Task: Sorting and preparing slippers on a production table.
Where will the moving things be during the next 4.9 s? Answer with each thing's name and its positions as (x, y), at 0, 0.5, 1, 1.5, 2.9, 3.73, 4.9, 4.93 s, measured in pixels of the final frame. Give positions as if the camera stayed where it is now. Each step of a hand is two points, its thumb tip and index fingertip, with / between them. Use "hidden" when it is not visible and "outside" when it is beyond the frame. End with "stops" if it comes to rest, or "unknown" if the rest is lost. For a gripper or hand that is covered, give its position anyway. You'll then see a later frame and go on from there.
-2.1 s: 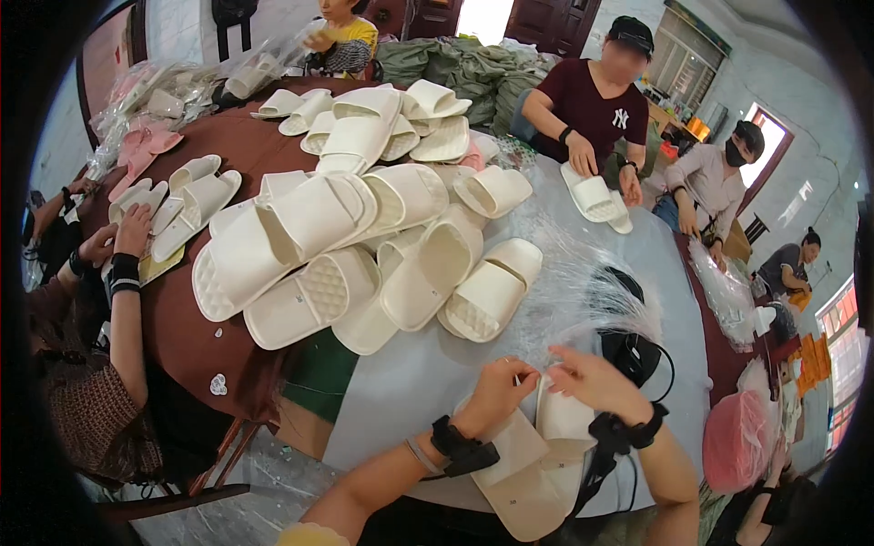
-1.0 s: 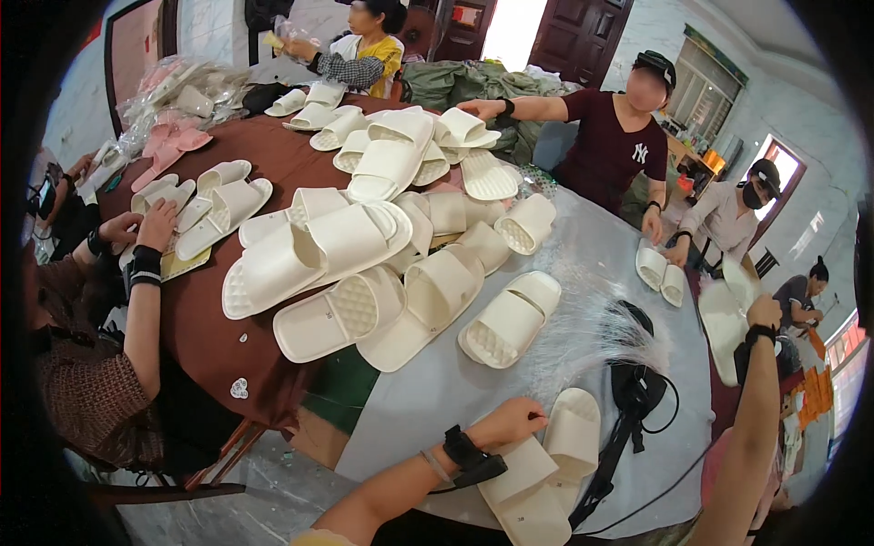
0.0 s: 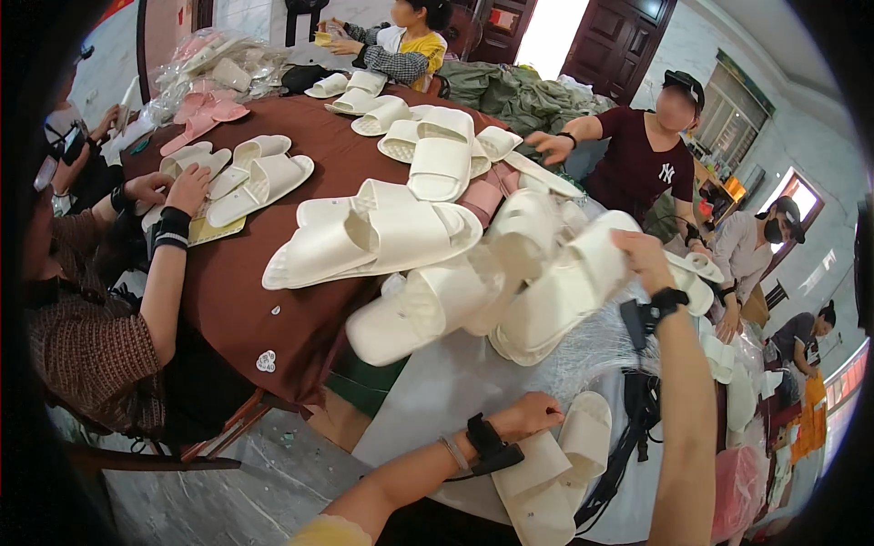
white slipper (left foot): (537, 485) (537, 485) (537, 485) (537, 485) (527, 483) (506, 450) stops
white slipper (right foot): (583, 448) (583, 448) (583, 448) (583, 448) (583, 448) (577, 473) (567, 465) (567, 465)
tied pair of white slippers: (567, 287) (767, 343) (748, 422) stops
tied pair of white slippers: (565, 227) (565, 227) (565, 227) (586, 253) (707, 365) stops
thin clear plastic tie: hidden hidden hidden hidden (550, 389) (556, 404) (564, 405) (565, 406)
left hand: (559, 419)/(554, 416) (561, 417)/(554, 417) (557, 423)/(551, 422) (559, 420)/(553, 419) (565, 394)/(558, 397) (565, 416)/(557, 408) (555, 405)/(556, 402) (554, 405)/(555, 401)
right hand: (609, 235)/(609, 239) (794, 355)/(790, 358) (619, 289)/(626, 275) (649, 252)/(650, 258) (549, 498)/(571, 482) (544, 482)/(541, 470) (577, 410)/(574, 402) (577, 411)/(574, 402)

